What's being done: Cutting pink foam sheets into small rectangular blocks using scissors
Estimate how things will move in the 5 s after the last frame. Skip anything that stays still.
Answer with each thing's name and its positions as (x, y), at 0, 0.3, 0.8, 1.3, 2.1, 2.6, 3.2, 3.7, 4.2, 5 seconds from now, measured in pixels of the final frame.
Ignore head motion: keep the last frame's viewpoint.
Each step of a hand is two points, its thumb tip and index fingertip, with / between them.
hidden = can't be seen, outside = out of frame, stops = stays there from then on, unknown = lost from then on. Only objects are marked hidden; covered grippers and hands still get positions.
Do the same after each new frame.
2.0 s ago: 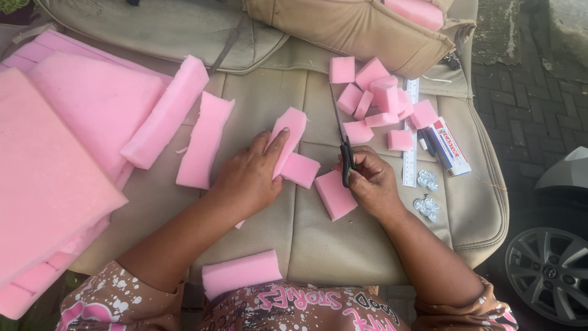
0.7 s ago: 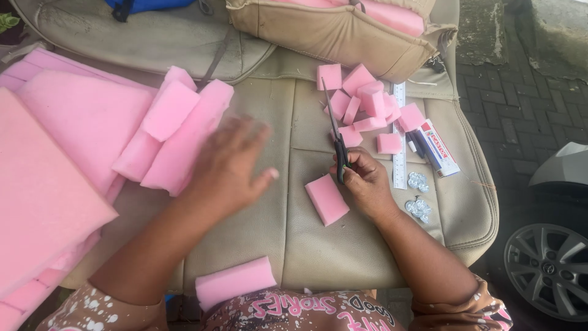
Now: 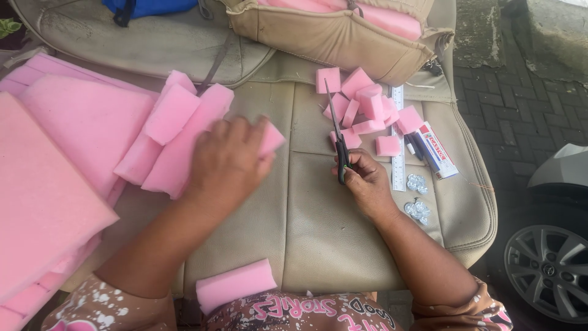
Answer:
black-handled scissors: (340, 143) (340, 144) (335, 145) (439, 108) (351, 145) (332, 154) (334, 155) (328, 160) stops
wide pink foam rectangle: (267, 139) (183, 118) stops
medium pink foam strip: (236, 285) (236, 285) (248, 255) (191, 175) stops
small square pink foam block: (370, 103) (370, 103) (370, 103) (370, 103) (319, 112) (293, 116) (296, 120) (294, 116) (292, 115) (298, 123)
left hand: (268, 153)/(263, 118) (248, 211)/(245, 164) (258, 263)/(262, 248) (303, 161)/(295, 121) (315, 117)/(316, 107) (303, 118)/(293, 108) (304, 119)/(294, 103) (305, 118)/(288, 95) (303, 116)/(288, 96) (312, 127)/(301, 106)
right hand: (341, 170)/(341, 166) (343, 169)/(338, 164) (339, 169)/(335, 166) (414, 135)/(404, 136) (343, 169)/(347, 168) (328, 187)/(340, 181) (331, 186)/(340, 181) (324, 197)/(336, 186) (321, 191)/(340, 189) (318, 189)/(336, 190)

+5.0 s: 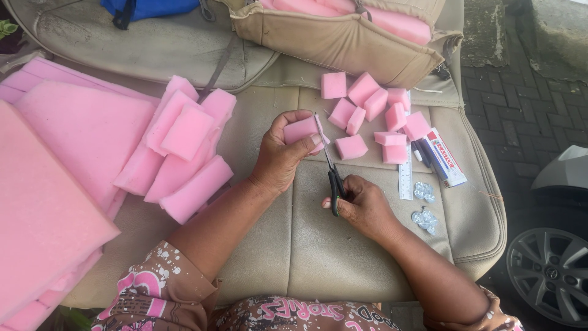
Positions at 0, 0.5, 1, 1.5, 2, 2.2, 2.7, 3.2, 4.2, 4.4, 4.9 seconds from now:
black-handled scissors: (332, 170) (334, 166) (344, 161) (344, 159) (340, 159) (341, 160) (351, 155) (348, 162) (341, 163) (348, 158) (339, 167)
small square pink foam block: (304, 133) (313, 142) (311, 143) (313, 137) (312, 138) (312, 138) (308, 133) (298, 128) (306, 139) (301, 133) (302, 131)
left hand: (319, 138)/(307, 115) (326, 146)/(318, 123) (314, 143)/(314, 118) (307, 130)/(311, 119) (307, 132)/(312, 119) (308, 132)/(312, 119) (312, 139)/(309, 115) (311, 134)/(310, 121) (311, 134)/(310, 137) (307, 129)/(304, 124) (311, 133)/(302, 114)
right hand: (324, 200)/(343, 200) (326, 198)/(341, 199) (335, 194)/(342, 196) (332, 195)/(357, 185) (334, 193)/(357, 184) (334, 193)/(358, 187) (343, 187)/(358, 186) (339, 198)/(355, 190) (341, 190)/(363, 187) (341, 193)/(360, 189) (335, 200)/(351, 191)

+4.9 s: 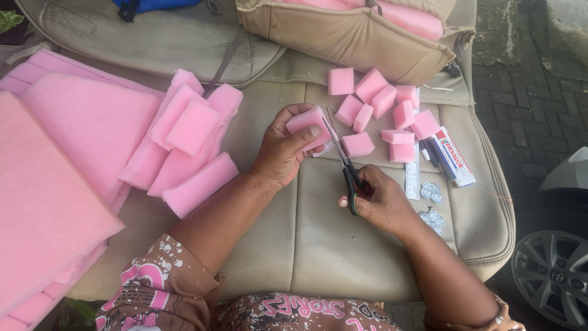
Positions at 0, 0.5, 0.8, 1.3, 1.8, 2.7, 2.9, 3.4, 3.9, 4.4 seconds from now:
black-handled scissors: (345, 165) (345, 168) (342, 166) (338, 168) (339, 167) (340, 163) (350, 161) (349, 160) (346, 159) (366, 150)
small square pink foam block: (309, 128) (308, 124) (307, 126) (304, 125) (310, 134) (315, 143) (312, 141) (316, 132) (318, 137) (316, 139)
left hand: (318, 130)/(309, 110) (322, 135)/(309, 102) (323, 137)/(308, 101) (321, 134)/(311, 104) (317, 128)/(316, 114) (321, 134)/(323, 127) (310, 136)/(320, 120) (315, 124)/(319, 113) (318, 130)/(324, 119) (313, 136)/(321, 118)
right hand: (341, 198)/(357, 190) (341, 205)/(356, 191) (335, 202)/(356, 190) (333, 199)/(354, 197) (333, 198)/(355, 196) (332, 194)/(348, 200) (342, 195)/(353, 196) (339, 192)/(366, 179) (341, 189)/(368, 177) (352, 181)/(369, 182)

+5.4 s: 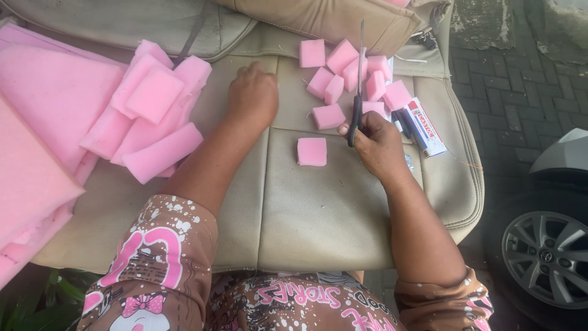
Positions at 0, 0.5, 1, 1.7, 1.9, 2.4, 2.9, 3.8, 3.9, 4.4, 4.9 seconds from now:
black-handled scissors: (358, 95) (359, 92) (393, 78) (417, 78) (370, 89) (307, 125) (298, 136) (297, 142) stops
small pink foam block: (334, 89) (334, 89) (334, 89) (339, 78) (333, 71) (268, 109) (257, 107) (254, 112) stops
left hand: (271, 88)/(267, 87) (301, 115)/(305, 113) (367, 282)/(381, 289) (341, 87)/(329, 73) (340, 76)/(335, 62) (277, 113)/(276, 95) (266, 115)/(262, 98) (265, 124)/(262, 105) (263, 122)/(258, 101) stops
right hand: (342, 124)/(354, 132) (342, 122)/(354, 132) (369, 109)/(378, 123) (379, 96)/(383, 103) (343, 118)/(349, 123) (302, 158)/(320, 152) (299, 175)/(325, 156) (298, 181)/(322, 164) (298, 179)/(321, 164) (295, 179)/(319, 163) (293, 173)/(318, 168)

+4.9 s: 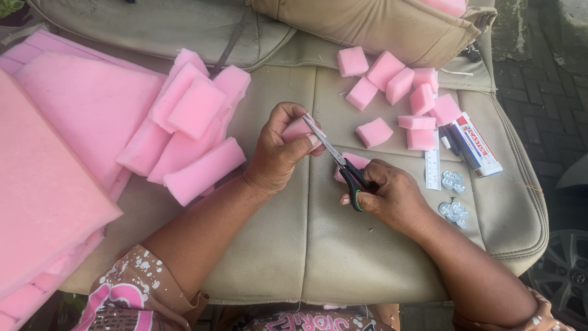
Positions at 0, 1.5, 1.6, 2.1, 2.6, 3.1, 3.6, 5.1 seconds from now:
black-handled scissors: (341, 163) (343, 160) (349, 157) (354, 153) (348, 156) (343, 157) (342, 156) (382, 130)
small pink foam block: (301, 131) (314, 147) (314, 146) (313, 127) (317, 143) (310, 128) (313, 134) (334, 156)
left hand: (317, 139)/(306, 117) (312, 149)/(318, 132) (309, 147)/(315, 130) (309, 131)/(311, 103) (330, 148)/(327, 124) (326, 138)/(315, 115) (328, 143)/(320, 121) (327, 168)/(330, 131)
right hand: (341, 197)/(367, 192) (341, 195)/(363, 194) (344, 191)/(364, 193) (351, 190)/(365, 187) (347, 192)/(363, 188) (341, 197)/(365, 186) (340, 197)/(365, 186) (371, 163)/(385, 169)

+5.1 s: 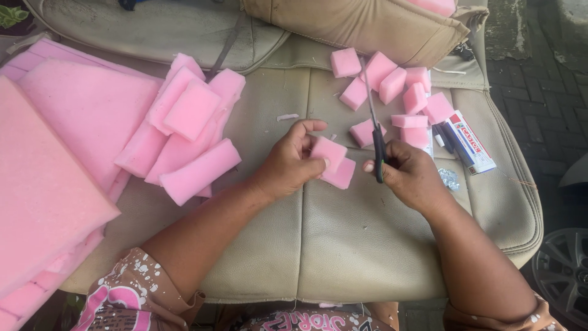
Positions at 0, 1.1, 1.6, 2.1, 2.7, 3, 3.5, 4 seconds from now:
black-handled scissors: (376, 129) (367, 134) (366, 139) (361, 141) (353, 147) stops
small pink foam block: (328, 154) (349, 174) stops
small pink foam block: (366, 133) (327, 118) (323, 115) (335, 132) (316, 107) (318, 111) (321, 114) (322, 120)
left hand: (322, 167)/(324, 131) (335, 124)/(331, 106) (328, 129)/(326, 106) (340, 140)/(337, 116) (327, 116)/(319, 98) (332, 121)/(325, 102) (335, 127)/(329, 110) (334, 134)/(330, 116)
right hand: (365, 161)/(380, 168) (363, 168)/(377, 166) (366, 174)/(378, 168) (358, 178)/(372, 172) (350, 186)/(367, 171) (349, 188)/(368, 175) (343, 186)/(363, 180) (345, 183)/(366, 179)

